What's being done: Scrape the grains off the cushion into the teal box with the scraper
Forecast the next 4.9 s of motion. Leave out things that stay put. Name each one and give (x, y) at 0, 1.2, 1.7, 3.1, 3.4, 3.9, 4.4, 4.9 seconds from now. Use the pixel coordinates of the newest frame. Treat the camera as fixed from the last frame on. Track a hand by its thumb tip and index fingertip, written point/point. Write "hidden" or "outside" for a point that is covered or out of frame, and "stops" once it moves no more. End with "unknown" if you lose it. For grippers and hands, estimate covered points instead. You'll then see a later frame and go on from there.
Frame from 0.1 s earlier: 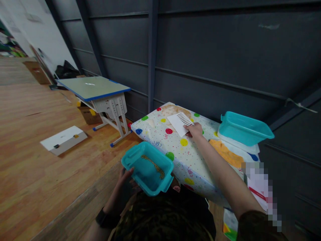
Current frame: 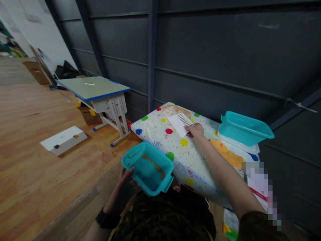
white slotted scraper: (181, 123) (171, 132) (172, 127) (180, 123) (182, 127) (184, 129) (183, 130) (182, 131)
right hand: (184, 127)/(189, 126) (185, 141)/(178, 136) (186, 135)/(179, 129) (192, 130)/(189, 127) (194, 132)/(191, 130) (197, 133)/(195, 130) (196, 133)/(194, 132) (194, 135)/(192, 134)

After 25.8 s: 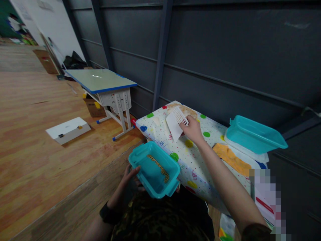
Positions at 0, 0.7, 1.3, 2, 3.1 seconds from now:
white slotted scraper: (176, 123) (178, 123) (180, 123) (172, 125) (163, 120)
right hand: (181, 124)/(184, 124) (182, 124)/(185, 124) (184, 124)/(186, 124) (172, 127)/(172, 125) (170, 122)/(175, 118)

